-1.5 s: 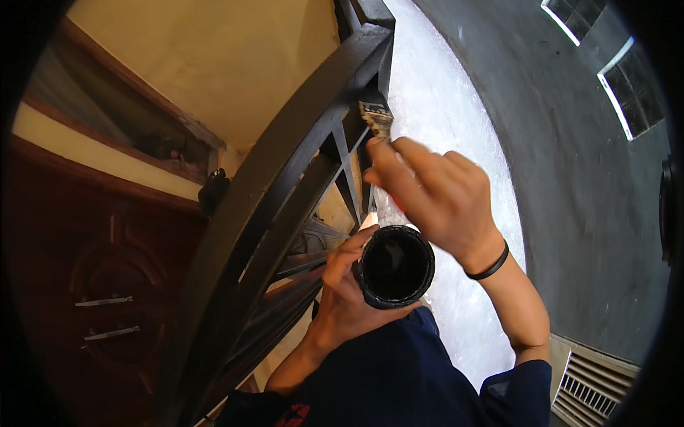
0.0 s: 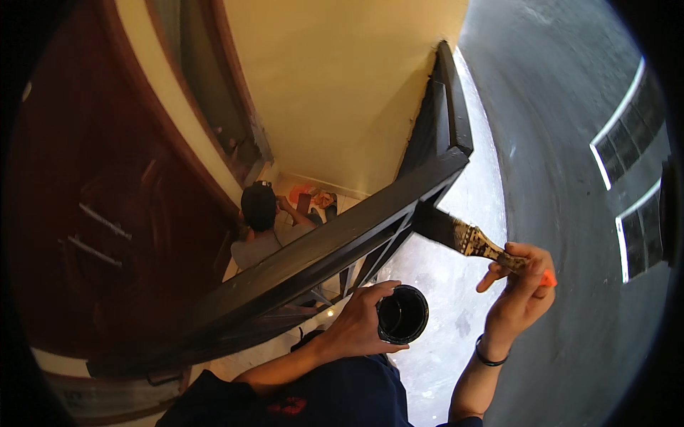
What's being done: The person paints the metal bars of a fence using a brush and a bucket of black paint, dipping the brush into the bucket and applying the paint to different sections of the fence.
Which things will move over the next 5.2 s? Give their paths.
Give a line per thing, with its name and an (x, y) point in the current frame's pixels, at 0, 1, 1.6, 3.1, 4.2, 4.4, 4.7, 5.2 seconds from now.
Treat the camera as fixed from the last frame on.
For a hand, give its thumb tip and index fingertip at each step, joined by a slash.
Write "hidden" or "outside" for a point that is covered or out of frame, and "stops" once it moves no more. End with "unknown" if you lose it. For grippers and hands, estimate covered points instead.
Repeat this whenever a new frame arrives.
paintbrush with orange handle: (479, 244) (604, 225) (544, 196) (480, 206) (462, 218) (469, 197) (462, 216) (447, 234)
small can of black paint: (401, 314) (399, 319) (389, 320) (408, 306) (398, 309) stops
left hand: (404, 344)/(390, 290) (405, 353)/(395, 292) (394, 354)/(381, 296) (406, 342)/(403, 282) (395, 342)/(392, 284) (393, 343)/(394, 283) (391, 344)/(391, 286) (389, 347)/(389, 284)
right hand: (540, 258)/(509, 245) (647, 242)/(629, 232) (555, 214)/(554, 202) (469, 223)/(484, 210) (458, 228)/(466, 218) (464, 209)/(472, 199) (462, 229)/(464, 220) (444, 245)/(450, 235)

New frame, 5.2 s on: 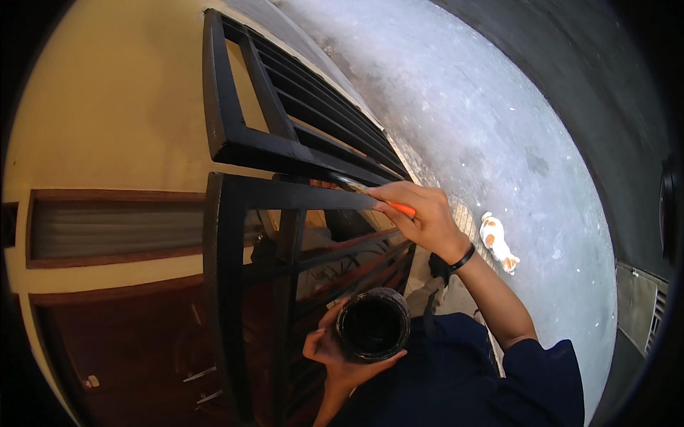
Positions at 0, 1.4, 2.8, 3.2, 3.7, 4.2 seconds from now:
paintbrush with orange handle: (369, 193) (440, 207) (401, 424) outside outside (269, 417)
small can of black paint: (372, 326) (367, 342) (363, 407) (363, 415) (346, 426) (342, 420)
black barred folding gate leaf: (294, 310) (294, 310) (294, 310) (294, 310) (323, 342) (325, 322)
left hand: (405, 351)/(328, 325) (396, 361)/(324, 343) (372, 415)/(345, 402) (367, 421)/(345, 405) (352, 426)/(335, 412) (340, 425)/(327, 410)
right hand: (378, 207)/(373, 191) (440, 216)/(441, 208) (378, 419)/(377, 424) outside outside (250, 422)/(242, 417)

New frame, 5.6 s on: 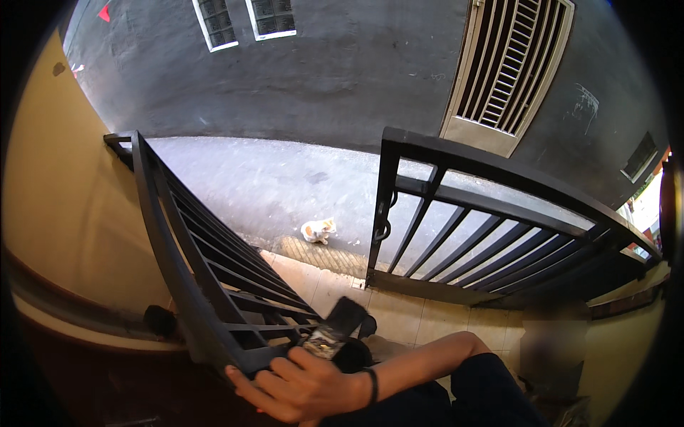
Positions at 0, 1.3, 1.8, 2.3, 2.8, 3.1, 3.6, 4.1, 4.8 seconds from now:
paintbrush with orange handle: (323, 344) (393, 215) (410, 194) (430, 191) (439, 185) (443, 183) (408, 253) (408, 280) (457, 327)
small can of black paint: (353, 355) (299, 299) (255, 299) (252, 300) (251, 298) (246, 295) (243, 296) (253, 292) (315, 287)
black barred folding gate leaf: (219, 262) (285, 212) (284, 212) (267, 208) (270, 200) (272, 196) (272, 202) stops
left hand: (346, 366)/(315, 345) (303, 330)/(286, 283) (264, 328)/(237, 281) (264, 329)/(236, 281) (265, 324)/(233, 282) (264, 323)/(228, 279) (262, 323)/(225, 281) (271, 322)/(237, 276) (318, 319)/(303, 263)
right hand: (256, 393)/(233, 368) (381, 194)/(386, 167) (395, 175)/(404, 152) (418, 177)/(427, 155) (425, 171)/(438, 153) (428, 170)/(445, 152) (397, 228)/(422, 212) (400, 265)/(407, 257) (458, 310)/(465, 299)

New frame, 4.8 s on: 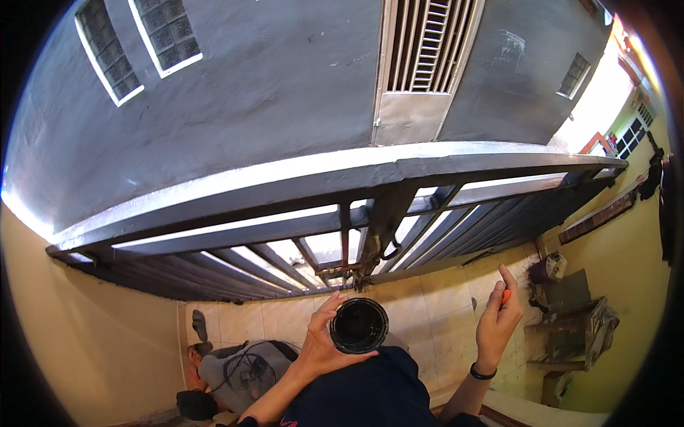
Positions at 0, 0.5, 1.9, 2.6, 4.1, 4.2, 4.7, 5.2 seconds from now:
paintbrush with orange handle: (504, 297) (507, 290) (504, 278) (401, 312) (376, 297) (371, 295) (386, 312) (364, 330)
small can of black paint: (358, 326) (392, 305) (351, 327) (318, 329) (341, 325) (339, 325) (340, 321) (347, 323)
left hand: (373, 351)/(338, 310) (403, 334)/(376, 287) (362, 357)/(334, 309) (331, 351)/(300, 317) (351, 337)/(325, 320) (350, 337)/(325, 320) (351, 331)/(326, 316) (359, 335)/(332, 318)
right hand: (500, 283)/(499, 269) (515, 279)/(513, 269) (526, 273)/(512, 278) (381, 309)/(383, 310) (360, 292)/(364, 289) (364, 293)/(366, 288) (392, 316)/(393, 312) (369, 332)/(373, 328)

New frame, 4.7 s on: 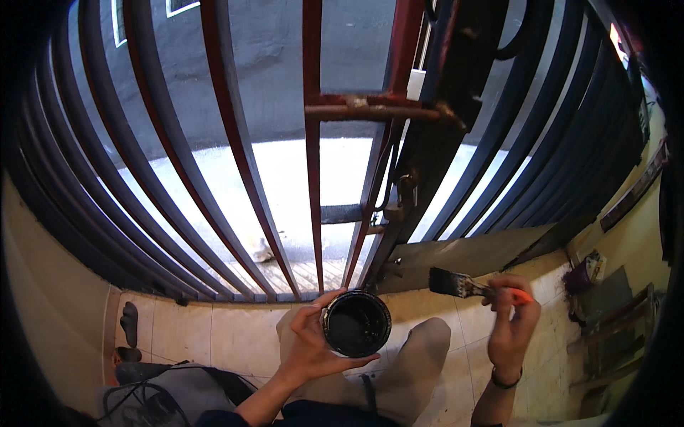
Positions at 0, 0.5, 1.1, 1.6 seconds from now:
paintbrush with orange handle: (478, 288) (469, 317) (416, 333) (416, 331)
small can of black paint: (356, 325) (394, 312) (387, 322) (389, 325)
left hand: (375, 353)/(324, 304) (415, 353)/(356, 284) (405, 364)/(346, 313) (410, 365)/(351, 311)
right hand: (496, 292)/(492, 287) (492, 318)/(495, 304) (408, 342)/(424, 333) (411, 340)/(425, 329)

